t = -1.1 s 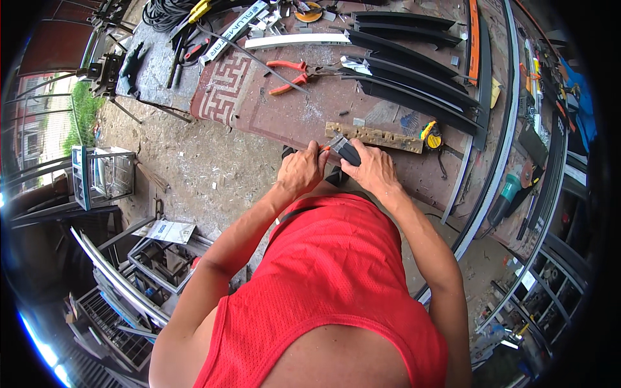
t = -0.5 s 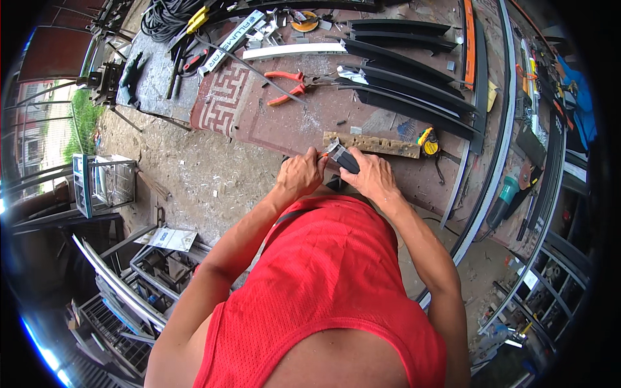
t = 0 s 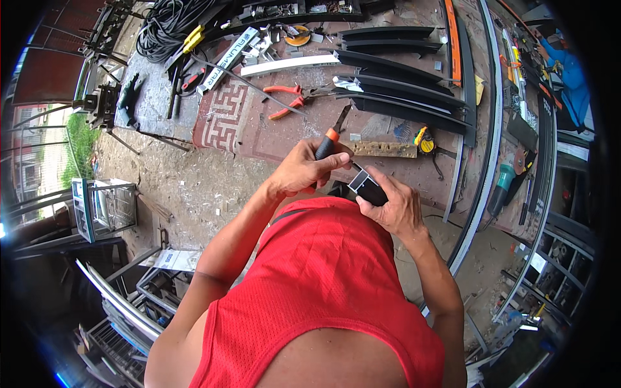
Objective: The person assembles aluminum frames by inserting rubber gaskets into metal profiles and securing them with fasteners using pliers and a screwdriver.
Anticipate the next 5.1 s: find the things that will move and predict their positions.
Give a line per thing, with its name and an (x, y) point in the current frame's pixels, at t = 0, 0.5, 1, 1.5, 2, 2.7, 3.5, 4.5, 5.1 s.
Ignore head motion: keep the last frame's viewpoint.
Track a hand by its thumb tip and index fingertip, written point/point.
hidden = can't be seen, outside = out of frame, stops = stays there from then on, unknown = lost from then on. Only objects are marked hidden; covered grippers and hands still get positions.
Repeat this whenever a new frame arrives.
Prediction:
black aluminum profile: (369, 189) (396, 173) (413, 135) (426, 107) (433, 101) (440, 83) (427, 85) (455, 142) (419, 46)
orange and black utility knife: (330, 140) (291, 122) (291, 128) (310, 143) (316, 161) (333, 146) (304, 137) (326, 148) (375, 80)
left hand: (349, 155)/(345, 166) (313, 138)/(318, 138) (314, 149)/(321, 141) (318, 143)/(331, 159) (327, 151)/(346, 162) (344, 137)/(362, 148) (303, 124)/(330, 144) (349, 119)/(368, 147) (407, 56)/(418, 55)
right hand: (362, 199)/(372, 167) (336, 185)/(339, 143) (493, 134)/(471, 110) (515, 100)/(499, 95) (515, 68)/(508, 80) (461, 85)/(453, 102) (535, 94)/(506, 63) (524, 127)/(518, 108) (396, 106)/(404, 113)

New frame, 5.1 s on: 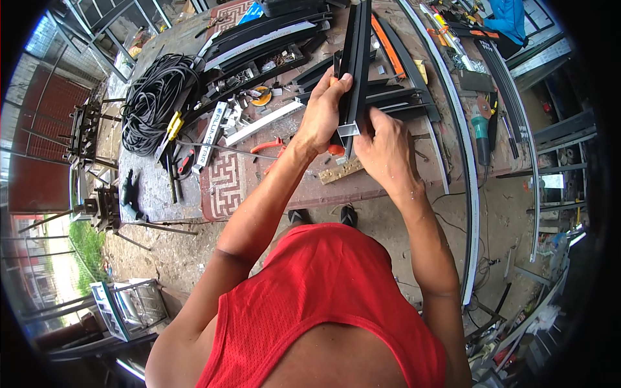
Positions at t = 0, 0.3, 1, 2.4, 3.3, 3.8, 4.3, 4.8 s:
black aluminum profile: (356, 66) (360, 73) (362, 82) (403, 132) (400, 130) (381, 215) (371, 216) (368, 210)
orange and black utility knife: (337, 107) (343, 110) (343, 116) (327, 171) (302, 180) (303, 198) (320, 201) (321, 195)
left hand: (351, 78)/(359, 73) (352, 84)/(355, 70) (357, 124)/(349, 89) (349, 192)/(342, 168) (358, 186)/(344, 157) (313, 201)/(307, 209) (325, 201)/(316, 201) (323, 196)/(314, 201)
right hand: (360, 118)/(367, 121) (358, 125)/(366, 122) (393, 101)/(383, 100) (464, 83)/(463, 96) (453, 78)/(447, 82) (355, 175)/(350, 180) (339, 182)/(338, 191) (338, 180)/(339, 191)

